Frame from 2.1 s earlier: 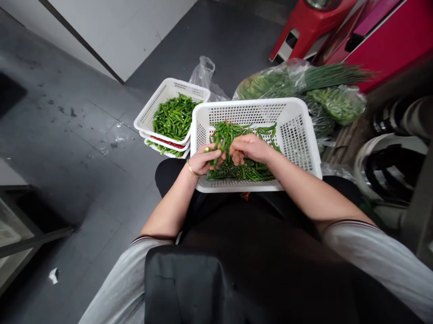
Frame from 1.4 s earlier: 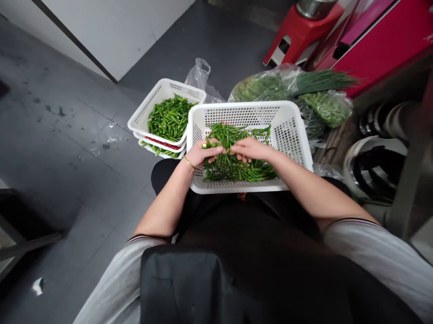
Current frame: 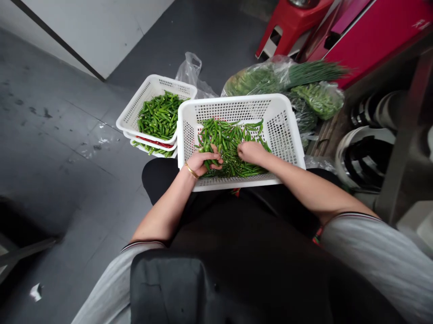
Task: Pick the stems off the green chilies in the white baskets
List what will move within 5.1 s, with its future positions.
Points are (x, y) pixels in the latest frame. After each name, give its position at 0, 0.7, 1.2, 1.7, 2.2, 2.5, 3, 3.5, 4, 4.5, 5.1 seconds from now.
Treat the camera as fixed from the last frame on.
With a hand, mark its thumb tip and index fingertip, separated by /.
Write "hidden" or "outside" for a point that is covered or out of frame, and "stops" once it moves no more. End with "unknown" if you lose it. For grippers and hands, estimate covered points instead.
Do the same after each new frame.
bunch of green chilies: (210, 160) (218, 155) (221, 160) (221, 155) (220, 154) (242, 151) (243, 149) (227, 148) (234, 144) (224, 149) (219, 142)
left hand: (219, 157)/(216, 154) (230, 144)/(224, 145) (227, 165)/(228, 164) (229, 163)/(228, 160) (235, 154)/(229, 153) (244, 159)/(245, 155) (244, 156)/(245, 152) (241, 151)/(237, 145) (251, 151)/(241, 142) (240, 153)/(231, 148) (234, 144)/(227, 139)
right hand: (239, 158)/(240, 159) (229, 151)/(234, 157) (246, 161)/(249, 161) (243, 161)/(244, 161) (255, 160)/(254, 159) (252, 159)/(252, 160) (249, 159)/(251, 159) (253, 170)/(256, 167) (244, 135)/(249, 139) (247, 164)/(246, 162) (238, 154)/(240, 150)

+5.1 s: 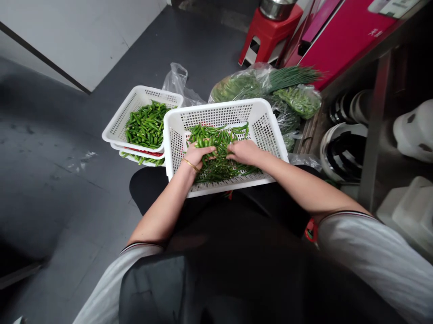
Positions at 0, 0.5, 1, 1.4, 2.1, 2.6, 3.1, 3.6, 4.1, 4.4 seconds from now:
bunch of green chilies: (204, 148) (211, 152) (209, 155) (215, 157) hidden hidden hidden hidden hidden hidden
left hand: (219, 149)/(213, 145) (223, 157)/(219, 152) (214, 165)/(212, 156) (222, 169)/(219, 158) (203, 138)/(200, 133) (211, 158)/(203, 160) unknown
right hand: (226, 159)/(228, 155) (221, 151)/(222, 155) (224, 180)/(228, 178) (222, 164)/(228, 168) (226, 154)/(230, 156) (247, 164)/(250, 156) (240, 150)/(240, 146) (243, 161)/(243, 161) (234, 152)/(235, 151) (228, 156)/(229, 156)

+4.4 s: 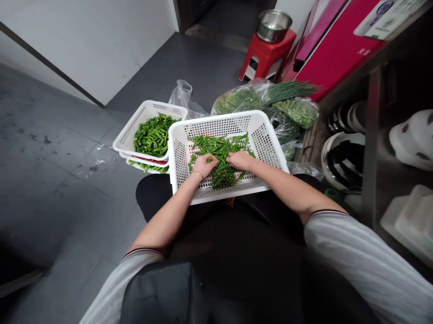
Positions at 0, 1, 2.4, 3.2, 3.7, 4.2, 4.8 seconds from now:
bunch of green chilies: hidden (202, 160) (204, 164) (205, 164) (213, 165) (193, 162) (177, 162)
left hand: (217, 161)/(216, 162) (213, 159)/(209, 161) (218, 165)/(213, 167) (218, 163)/(215, 162) (222, 171)/(215, 172) (206, 163)/(203, 160) (183, 160)/(185, 161)
right hand: (230, 164)/(231, 163) (228, 169)/(228, 167) (232, 169)/(231, 169) (234, 171)/(235, 171) (222, 159)/(225, 160) (209, 163)/(209, 164) (206, 170)/(210, 166)

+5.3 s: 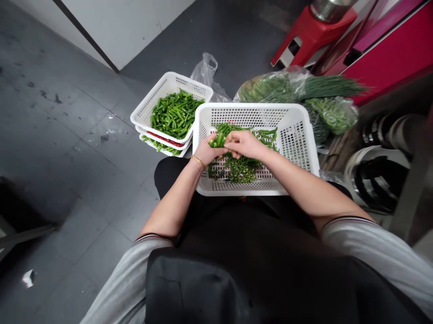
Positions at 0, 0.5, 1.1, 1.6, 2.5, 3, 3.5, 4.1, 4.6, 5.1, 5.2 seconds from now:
bunch of green chilies: (217, 142) (214, 137) (201, 148) (217, 149) (216, 149) (223, 151) (211, 154) (215, 148) (212, 150) (214, 149) (210, 147)
left hand: (231, 153)/(224, 144) (225, 143)/(218, 136) (214, 146)/(209, 144) (236, 149)/(228, 147) (224, 155)/(220, 150) (237, 153)/(232, 150) (225, 161)/(221, 153) (231, 154)/(224, 147) (226, 156)/(221, 149) (227, 147)/(223, 147) (225, 150)/(219, 146)
right hand: (225, 145)/(227, 147) (224, 174)/(229, 172) (231, 165)/(233, 164) (235, 149)/(233, 151) (226, 168)/(228, 163) (229, 146)/(228, 149) (230, 164)/(230, 163) (228, 155)/(231, 160) (222, 158)/(223, 157) (228, 158)/(227, 159) (232, 159)/(229, 158)

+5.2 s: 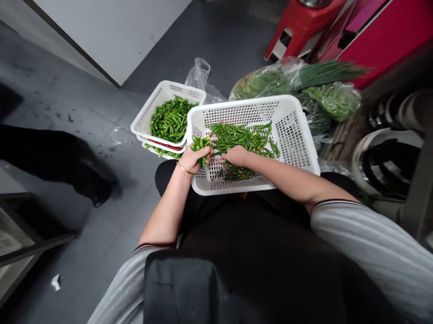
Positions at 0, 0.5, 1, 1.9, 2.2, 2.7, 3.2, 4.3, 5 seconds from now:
bunch of green chilies: (201, 148) (219, 151) (222, 148) hidden hidden hidden hidden hidden hidden
bunch of green chilies: hidden hidden hidden hidden hidden hidden hidden (227, 137) (227, 147)
left hand: (214, 150)/(210, 146) (234, 152)/(226, 150) (237, 151)/(232, 145) (170, 103)/(166, 108) (216, 148)/(218, 141) (232, 175)/(228, 175) (235, 142)/(233, 144) (241, 132)/(237, 134) (243, 143)/(236, 146)
right hand: (228, 157)/(227, 157) (236, 159)/(229, 159) (236, 144)/(233, 144) (227, 155)/(228, 156) (230, 157)/(236, 159) (253, 146)/(255, 136) (260, 160)/(253, 152) (257, 155)/(258, 151) (254, 163)/(249, 163)

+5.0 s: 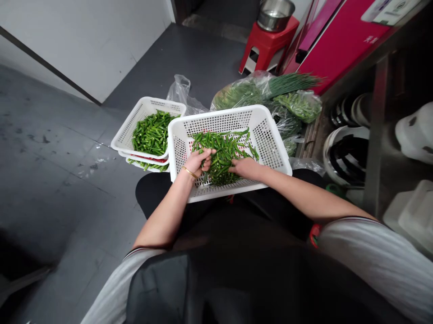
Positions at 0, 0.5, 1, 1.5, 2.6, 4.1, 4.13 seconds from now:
bunch of green chilies: (204, 157) (222, 160) (228, 162) (208, 152) (215, 161) (216, 151) (216, 151)
left hand: (218, 151)/(213, 154) (234, 163)/(228, 166) (229, 167)/(230, 161) (216, 153)/(216, 152) (221, 152)/(219, 160) (225, 158)/(219, 153) (226, 158)/(220, 154)
right hand: (235, 169)/(231, 169) (230, 149)/(230, 151) (240, 163)/(243, 164) (228, 149)/(231, 158) (220, 143)/(224, 146) (223, 146)/(227, 149) (223, 146)/(228, 149)

